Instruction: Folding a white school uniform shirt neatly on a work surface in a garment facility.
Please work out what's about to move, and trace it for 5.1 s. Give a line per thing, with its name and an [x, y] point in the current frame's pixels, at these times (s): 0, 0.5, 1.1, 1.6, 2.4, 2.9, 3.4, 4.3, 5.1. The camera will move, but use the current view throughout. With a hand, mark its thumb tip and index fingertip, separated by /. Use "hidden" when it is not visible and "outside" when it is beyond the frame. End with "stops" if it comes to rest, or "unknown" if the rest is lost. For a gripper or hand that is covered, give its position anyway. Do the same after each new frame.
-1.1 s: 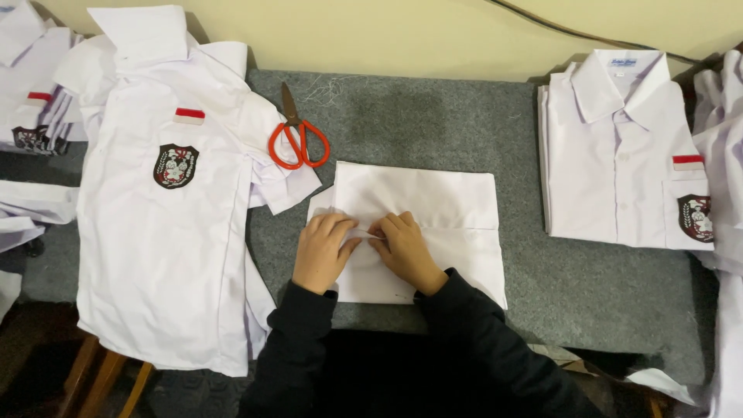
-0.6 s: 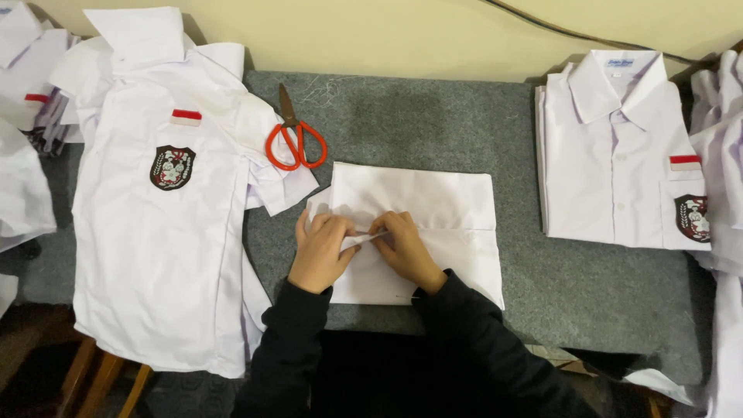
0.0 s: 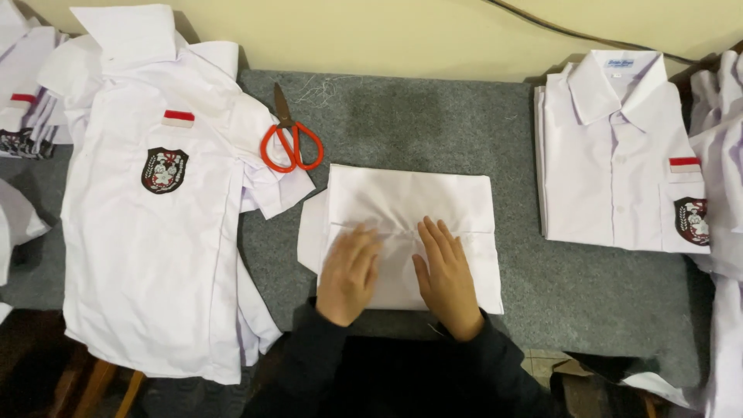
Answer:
left hand: [372, 254]/[376, 237] [387, 261]/[377, 226] [376, 256]/[361, 223] [368, 255]/[355, 221] [388, 209]/[383, 177] [378, 203]/[364, 169] [355, 176]/[344, 161] [339, 167]/[328, 171] [384, 228]/[377, 222]
right hand: [413, 254]/[416, 224] [408, 266]/[413, 231] [450, 264]/[467, 231] [463, 262]/[483, 229] [424, 208]/[436, 177] [434, 197]/[454, 172] [455, 187]/[465, 170] [474, 177]/[483, 182] [419, 221]/[414, 211]

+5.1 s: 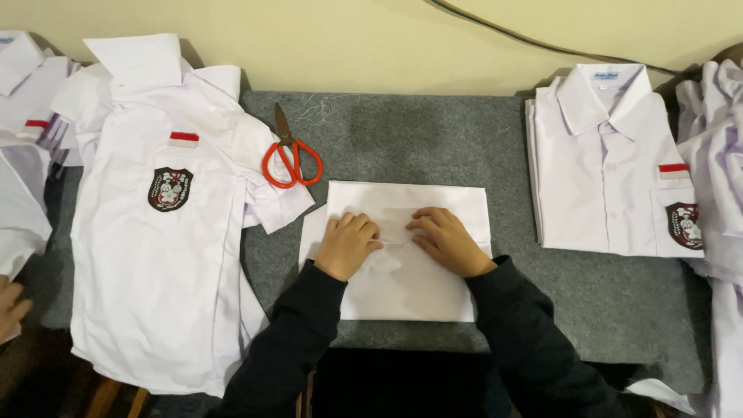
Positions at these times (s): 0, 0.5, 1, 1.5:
left hand: [382, 244]/[374, 238] [371, 247]/[361, 242] [376, 240]/[375, 237] [391, 227]/[391, 218]
right hand: [415, 237]/[410, 227] [414, 238]/[410, 226] [416, 240]/[400, 234] [415, 224]/[410, 204]

